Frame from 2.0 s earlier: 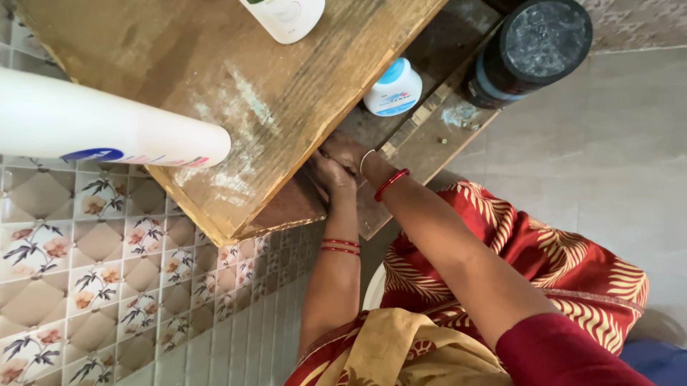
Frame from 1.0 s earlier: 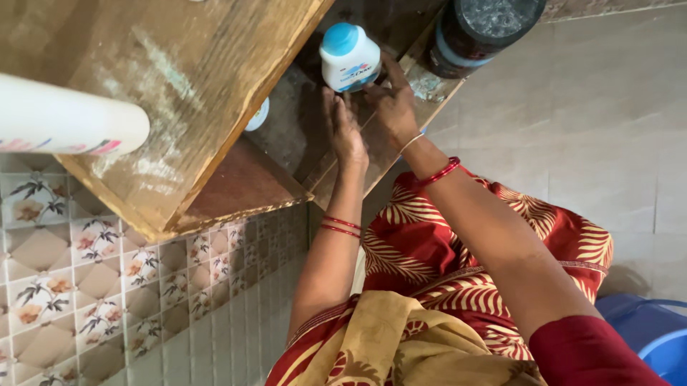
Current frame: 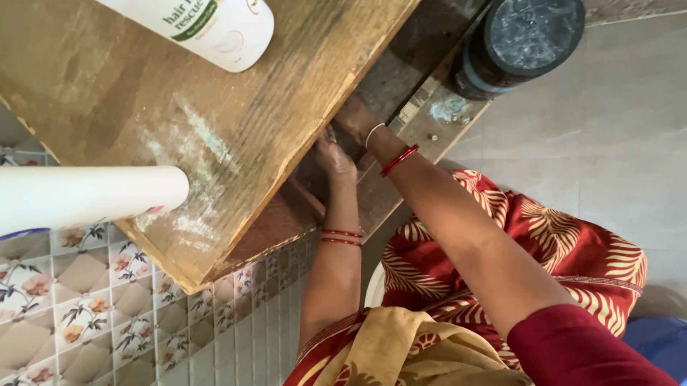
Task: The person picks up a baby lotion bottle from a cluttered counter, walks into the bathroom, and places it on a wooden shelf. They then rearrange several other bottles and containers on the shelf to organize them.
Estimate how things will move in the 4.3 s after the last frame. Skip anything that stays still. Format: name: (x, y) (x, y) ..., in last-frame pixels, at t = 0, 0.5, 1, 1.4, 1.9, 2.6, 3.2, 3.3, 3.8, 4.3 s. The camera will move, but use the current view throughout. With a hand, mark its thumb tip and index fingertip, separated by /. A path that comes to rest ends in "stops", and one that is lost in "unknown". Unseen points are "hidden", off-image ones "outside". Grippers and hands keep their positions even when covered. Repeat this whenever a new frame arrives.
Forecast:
white baby Dove bottle with blue cap: (330, 90) (308, 96) stops
large black jar with blue label: (518, 45) (518, 45) (518, 45) (524, 41) (524, 48) (391, 49) (379, 59) (379, 61) (372, 60) (363, 75)
left hand: (316, 127)/(316, 118) (370, 120)/(366, 101) (493, 110)/(477, 81) (490, 96)/(465, 64) (498, 103)/(465, 61) (394, 95)/(354, 71) (388, 113)/(366, 92) (392, 118)/(378, 95) (381, 94)/(367, 75) (367, 91)/(365, 79)
right hand: (325, 103)/(321, 99) (381, 116)/(381, 98) (518, 111)/(555, 83) (515, 101)/(545, 49) (509, 104)/(524, 57) (404, 91)/(415, 35) (414, 105)/(403, 73) (407, 115)/(403, 83) (385, 107)/(374, 82) (375, 108)/(377, 105)

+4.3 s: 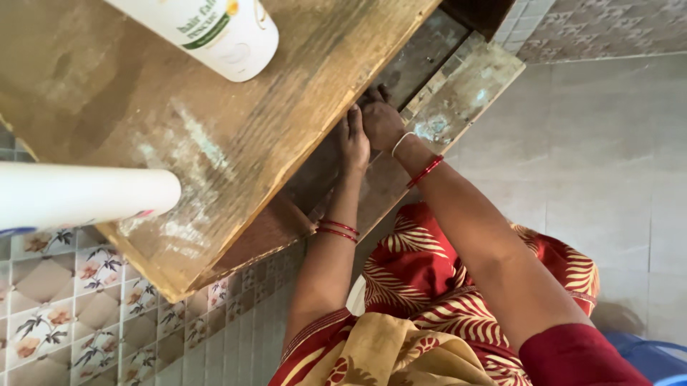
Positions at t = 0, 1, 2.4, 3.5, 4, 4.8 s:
large black jar with blue label: (350, 73) (336, 66) stops
dark bottle with purple cap: hidden hidden hidden hidden (482, 117) (399, 37)
left hand: (353, 107)/(352, 96) (432, 156)/(410, 124) outside (678, 184)/outside (478, 146)/(440, 104) (406, 65)/(380, 48)
right hand: (360, 124)/(361, 122) (425, 170)/(421, 143) outside (552, 85)/outside (462, 134)/(484, 103) (406, 65)/(415, 31)

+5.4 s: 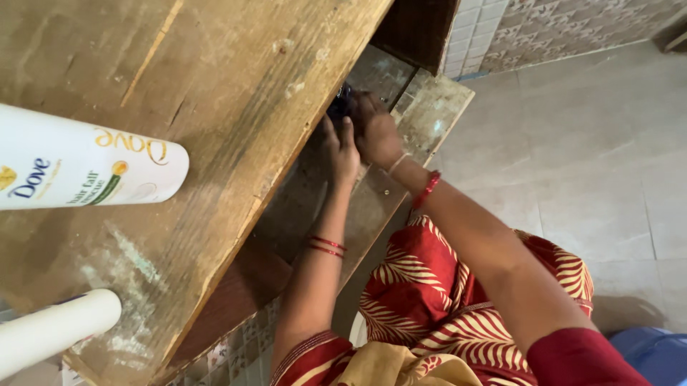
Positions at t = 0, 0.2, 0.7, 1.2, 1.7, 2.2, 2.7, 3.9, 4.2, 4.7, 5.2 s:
white baby Dove bottle with blue cap: (264, 163) (264, 163) (264, 163) (264, 163) (264, 163) (264, 163) (267, 166) (244, 188) (236, 196) stops
large black jar with blue label: (294, 119) (294, 119) (294, 119) (294, 119) (292, 112) (270, 145) stops
dark bottle with purple cap: (340, 103) (336, 97) (328, 87) (322, 82) (320, 81) hidden hidden (299, 137) stops
white Himalaya bottle with purple label: (237, 203) (237, 203) (237, 203) (237, 203) (237, 203) (237, 203) (240, 205) (217, 233) (210, 242) stops
left hand: (348, 119)/(324, 107) (354, 132)/(331, 118) (344, 137)/(319, 123) (338, 131)/(313, 116) (331, 133)/(304, 117) (305, 192)/(274, 190) (278, 196)/(249, 198) (287, 201)/(264, 199) (309, 224)/(288, 212) (324, 290)/(292, 259) outside
right hand: (350, 122)/(351, 94) (353, 140)/(348, 116) (341, 140)/(335, 115) (336, 136)/(326, 111) (329, 135)/(319, 105) (309, 196)/(294, 169) (288, 206)/(273, 184) (303, 216)/(283, 197) (327, 233)/(308, 214) (331, 288)/(317, 257) (295, 384)/(277, 331)

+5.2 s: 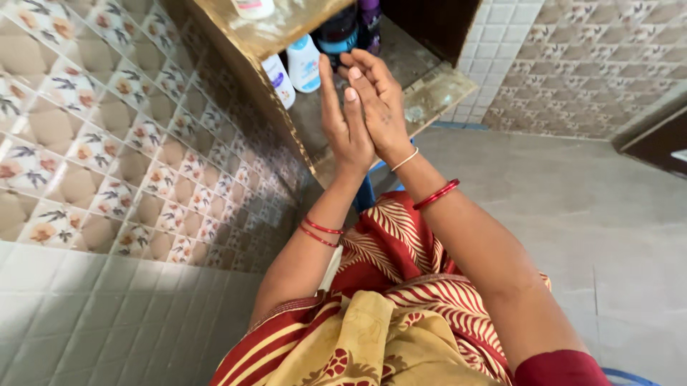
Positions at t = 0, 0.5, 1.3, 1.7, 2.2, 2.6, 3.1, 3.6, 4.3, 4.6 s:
white Nivea lotion bottle: (253, 7) (253, 7) outside (379, 38) (350, 93) (326, 100) hidden hidden hidden hidden
left hand: (350, 93)/(324, 62) outside (317, 2)/outside (393, 82)/(360, 53) (365, 112)/(338, 101) (343, 110)/(316, 107) (312, 103)/(299, 103) (308, 109)/(300, 109) (307, 127)/(303, 126) (301, 133)/(316, 137)
right hand: (355, 73)/(351, 53) outside outside (388, 68)/(393, 43) (370, 115)/(365, 98) (348, 116)/(336, 100) (316, 111)/(308, 104) (314, 118)/(308, 117) (306, 137)/(303, 134) (303, 135)/(301, 134)

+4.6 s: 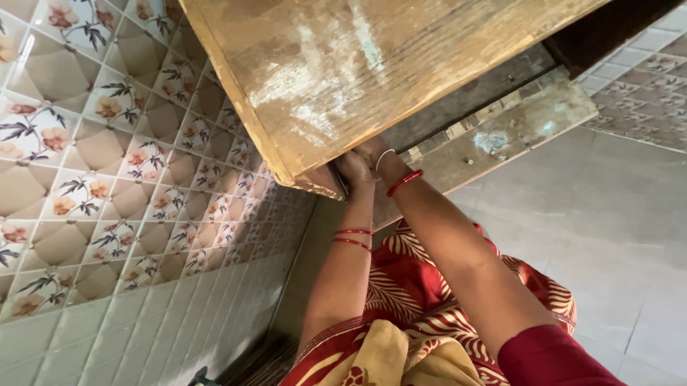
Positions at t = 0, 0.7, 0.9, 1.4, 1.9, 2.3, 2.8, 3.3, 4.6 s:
white Dove pump bottle with gold collar: outside outside outside outside outside outside outside (658, 91) (364, 132)
left hand: (340, 134)/(358, 142) (388, 156)/(378, 139) (410, 168)/(399, 148) (445, 191)/(434, 162) (528, 241)/(497, 177) (535, 157)/(451, 55) (510, 0)/outside (622, 203)/(560, 106) (383, 146)/(350, 136)
right hand: (342, 137)/(339, 132) (403, 150)/(396, 140) (430, 164)/(423, 151) (474, 185)/(470, 174) (551, 190)/(551, 161) (564, 57)/outside outside (601, 113)/outside (371, 140)/(371, 127)

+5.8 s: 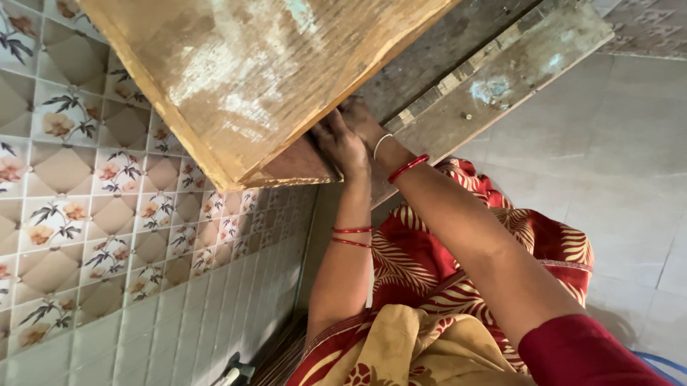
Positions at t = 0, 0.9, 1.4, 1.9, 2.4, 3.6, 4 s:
left hand: (330, 108)/(313, 102) (414, 145)/(413, 106) (630, 114)/(616, 34) unknown
right hand: (331, 126)/(323, 114) (488, 116)/(467, 108) outside unknown

